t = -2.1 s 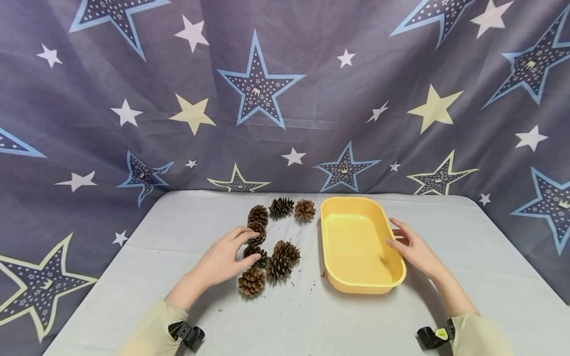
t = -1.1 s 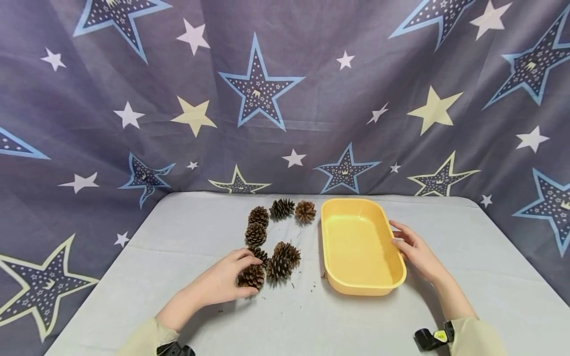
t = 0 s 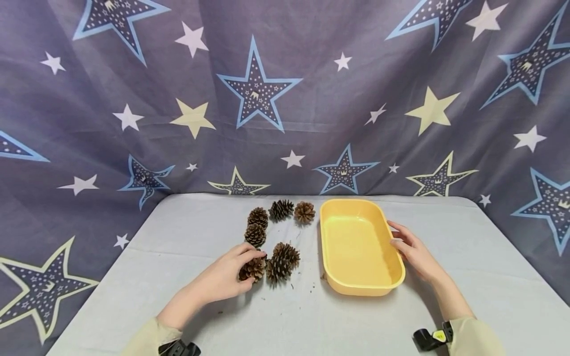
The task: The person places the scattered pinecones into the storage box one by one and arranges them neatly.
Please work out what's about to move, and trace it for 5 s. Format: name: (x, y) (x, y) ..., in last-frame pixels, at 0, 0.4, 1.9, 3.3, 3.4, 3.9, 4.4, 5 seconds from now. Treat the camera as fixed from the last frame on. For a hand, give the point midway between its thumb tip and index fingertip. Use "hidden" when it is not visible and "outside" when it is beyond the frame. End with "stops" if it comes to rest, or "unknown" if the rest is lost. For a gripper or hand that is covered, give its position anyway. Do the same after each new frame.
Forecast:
brown pinecone: (253, 269) (258, 263) (297, 231) (347, 221) (348, 222) (355, 224) (356, 222) (358, 220)
left hand: (252, 266) (257, 259) (294, 229) (344, 217) (346, 217) (351, 220) stops

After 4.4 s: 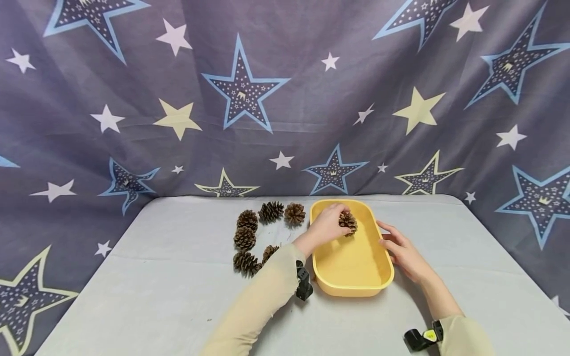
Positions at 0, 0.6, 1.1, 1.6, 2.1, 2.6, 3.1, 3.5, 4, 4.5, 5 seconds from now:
left hand: (342, 219) (342, 217) (341, 218) (339, 217) (340, 218) (331, 211) (312, 199) (295, 204) (294, 213) (291, 218) (283, 219)

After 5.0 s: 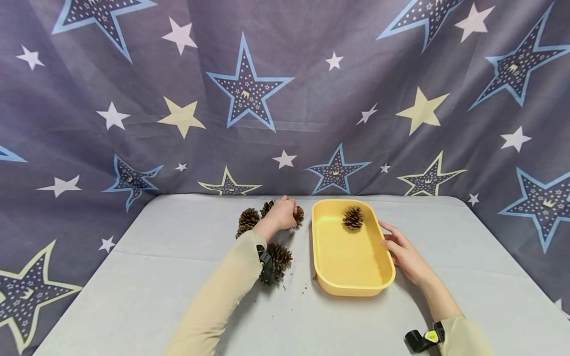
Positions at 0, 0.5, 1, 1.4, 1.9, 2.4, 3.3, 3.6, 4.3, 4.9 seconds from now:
brown pinecone: (297, 215) (301, 212) (303, 208) (309, 199) (326, 202) (330, 205) (327, 214) (327, 213) (329, 219) (329, 220)
left hand: (285, 218) (294, 214) (298, 207) (303, 198) (321, 199) (326, 202) (324, 206) (326, 206) (328, 211) (329, 212)

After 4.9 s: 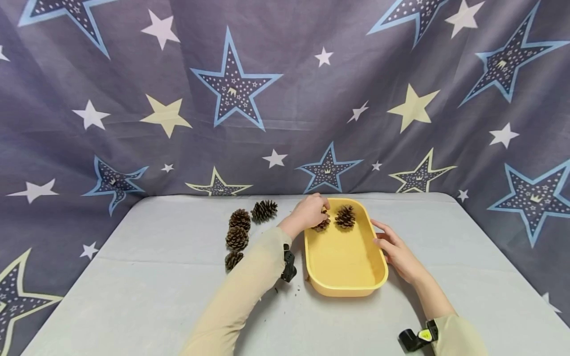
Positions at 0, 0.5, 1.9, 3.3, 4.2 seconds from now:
dark brown pinecone: (264, 211) (264, 211) (269, 208) (270, 208) (288, 211)
left hand: (321, 212) (317, 209) (265, 202) (265, 207) (285, 204)

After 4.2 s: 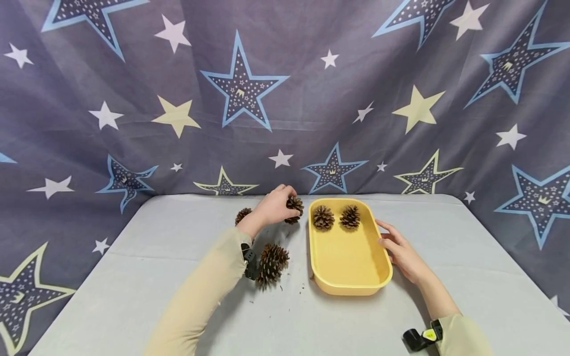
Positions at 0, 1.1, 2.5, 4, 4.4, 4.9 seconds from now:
dark brown pinecone: (293, 209) (326, 212) (350, 228) (343, 234) stops
left hand: (290, 203) (325, 208) (347, 224) (346, 218) (328, 213) (292, 206)

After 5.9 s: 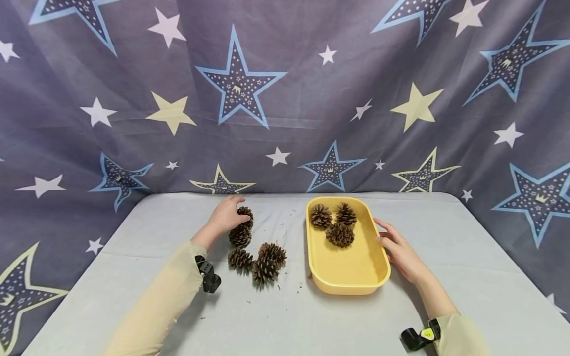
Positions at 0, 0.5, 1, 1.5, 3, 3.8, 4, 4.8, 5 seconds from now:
brown pinecone: (244, 216) (245, 214) (246, 210) (260, 207) (333, 242) (333, 246) (328, 240) (322, 231) (322, 233)
left hand: (240, 207) (242, 211) (244, 206) (258, 202) (332, 239) (328, 242) (324, 237) (313, 220) (297, 214)

